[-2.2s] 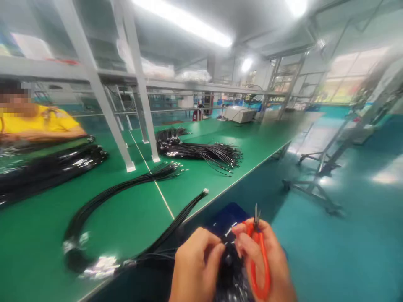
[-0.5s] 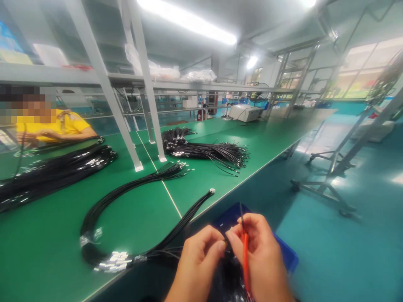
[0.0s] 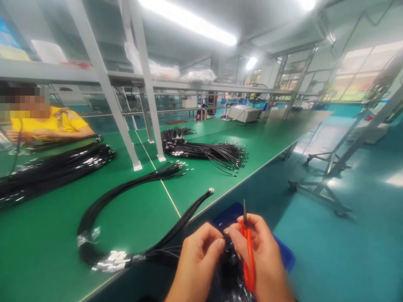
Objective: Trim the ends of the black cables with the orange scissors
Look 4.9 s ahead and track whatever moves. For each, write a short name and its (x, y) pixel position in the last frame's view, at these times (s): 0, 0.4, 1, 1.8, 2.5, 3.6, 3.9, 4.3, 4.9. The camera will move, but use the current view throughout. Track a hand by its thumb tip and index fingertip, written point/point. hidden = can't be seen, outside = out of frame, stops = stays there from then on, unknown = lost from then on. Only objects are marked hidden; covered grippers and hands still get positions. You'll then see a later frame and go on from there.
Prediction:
orange scissors: (248, 247) (244, 262) (246, 265) (247, 264) (261, 251) (258, 249) (261, 247) (286, 241) (269, 244)
black cable: (174, 248) (174, 248) (168, 249) (169, 249) (174, 249) (179, 247) (179, 246) (163, 248) (172, 199)
left hand: (223, 237)/(221, 250) (220, 237)/(222, 246) (221, 235)/(217, 243) (220, 236)/(218, 245) (223, 243)/(227, 248) (229, 241)/(234, 253) (224, 241)/(230, 251) (197, 219)/(201, 223) (180, 198)/(178, 195)
right hand: (230, 224)/(238, 221) (226, 251)/(233, 246) (239, 266)/(237, 274) (226, 272)/(231, 265) (239, 241)/(245, 236) (235, 228)/(241, 226) (244, 234)/(249, 224) (266, 224)/(270, 218) (252, 226)/(257, 221)

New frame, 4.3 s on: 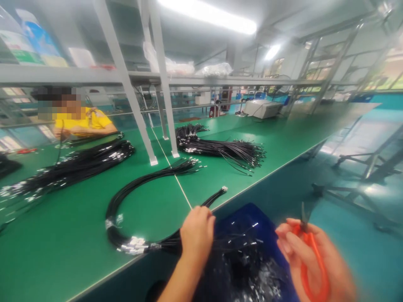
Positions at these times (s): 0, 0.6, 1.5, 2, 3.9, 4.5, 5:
orange scissors: (310, 250) (288, 251) (278, 253) (266, 252) hidden (259, 251) (257, 260)
black cable: (176, 239) (186, 194) hidden hidden hidden hidden hidden
black cable: hidden hidden (195, 239) (192, 239) (184, 242) (185, 240) (181, 242)
left hand: (210, 216)/(213, 219) (193, 193)/(191, 190) (245, 249)/(242, 262) (241, 229)/(240, 240) (231, 230)/(239, 229) (242, 242)/(230, 246) (232, 233)/(227, 241)
right hand: (286, 229)/(291, 223) (269, 229)/(274, 224) (257, 233)/(264, 230) (249, 237)/(250, 232) unknown

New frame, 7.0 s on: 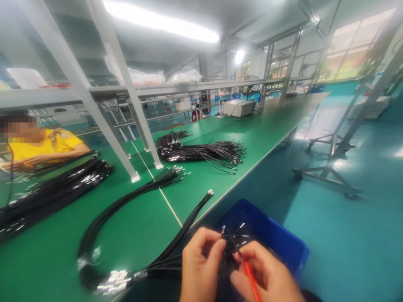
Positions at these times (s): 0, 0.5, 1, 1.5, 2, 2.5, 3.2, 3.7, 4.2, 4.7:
orange scissors: (240, 258) (242, 250) (265, 250) (290, 239) (280, 240) (260, 249) (266, 236) (253, 248) (252, 251) (246, 253)
black cable: (175, 257) (177, 257) (179, 257) (181, 257) (179, 218) hidden hidden hidden hidden hidden
left hand: (222, 239)/(223, 245) (226, 243)/(230, 256) (226, 243)/(232, 254) (221, 236)/(224, 239) (177, 219)/(178, 223) (223, 234)/(228, 238) (229, 252)/(226, 262) (229, 255)/(225, 265) (229, 255)/(225, 268) (225, 238)/(226, 249)

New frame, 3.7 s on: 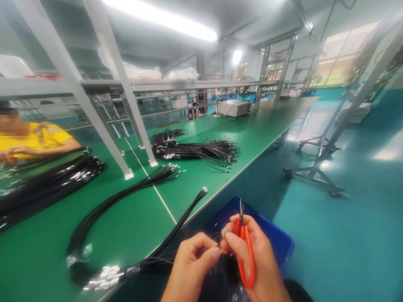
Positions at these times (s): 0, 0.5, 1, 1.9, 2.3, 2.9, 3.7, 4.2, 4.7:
orange scissors: (244, 242) (243, 245) (237, 246) (236, 243) (235, 243) (238, 244) (236, 245) (227, 252) (240, 257)
black cable: (170, 258) (170, 259) (167, 260) (161, 260) (161, 260) (162, 259) (163, 259) (162, 259) (160, 258)
left hand: (221, 249)/(216, 259) (221, 249)/(217, 261) (217, 233)/(219, 243) (209, 230)/(210, 229) (209, 240)/(213, 240) (211, 240)/(209, 246) (214, 245)/(210, 250) (214, 245)/(211, 248) (210, 241)/(212, 247)
right hand: (224, 229)/(233, 220) (222, 231)/(232, 224) (219, 233)/(224, 228) (222, 231)/(225, 227) (221, 230)/(224, 229) (219, 229)/(227, 221) (216, 232)/(224, 226) (217, 236)/(216, 237) (223, 237)/(228, 235)

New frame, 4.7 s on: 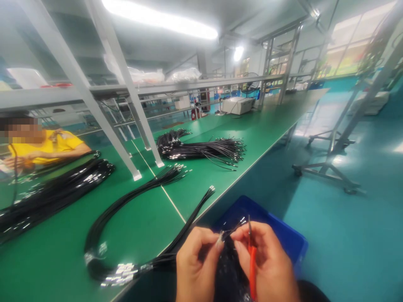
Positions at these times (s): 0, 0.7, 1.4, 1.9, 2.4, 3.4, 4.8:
orange scissors: (252, 256) (251, 253) (249, 249) (241, 252) (233, 264) (239, 266) (250, 243)
black cable: (171, 256) (175, 256) (174, 257) (173, 256) (168, 255) (171, 255) (184, 253)
left hand: (220, 240)/(222, 246) (222, 243)/(230, 248) (224, 243)/(223, 247) (220, 241)/(218, 243) (212, 233)/(212, 237) (216, 233)/(218, 237) (227, 236)/(233, 247)
right hand: (233, 236)/(239, 234) (229, 239)/(238, 231) (234, 235)/(239, 227) (232, 238)/(232, 235) (218, 274)/(218, 265) (222, 278)/(227, 269) (224, 225)/(237, 221)

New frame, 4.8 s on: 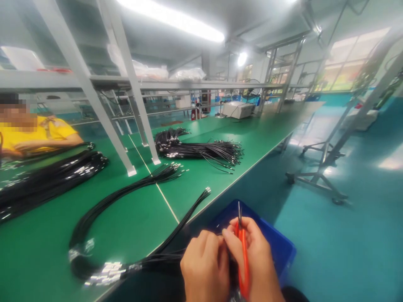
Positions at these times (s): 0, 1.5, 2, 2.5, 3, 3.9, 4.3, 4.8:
orange scissors: (242, 247) (259, 248) (262, 242) (255, 242) (254, 245) (243, 248) (245, 248) (243, 244)
black cable: (175, 254) (175, 254) (180, 223) (185, 206) hidden hidden hidden hidden
black cable: hidden hidden hidden hidden (174, 254) (171, 254) (165, 256) (161, 256)
left hand: (220, 239)/(225, 251) (224, 241)/(224, 246) (180, 222)/(180, 224) (189, 208)/(188, 205) (224, 237)/(222, 249) (224, 235)/(220, 240) (221, 231)/(219, 238) (208, 230)/(217, 230)
right hand: (218, 228)/(230, 224) (238, 244)/(239, 239) (240, 225)/(242, 224) (234, 226)/(237, 224) (233, 227)/(241, 219) (226, 232)/(228, 230) (227, 236)/(228, 232) (226, 231)/(227, 226)

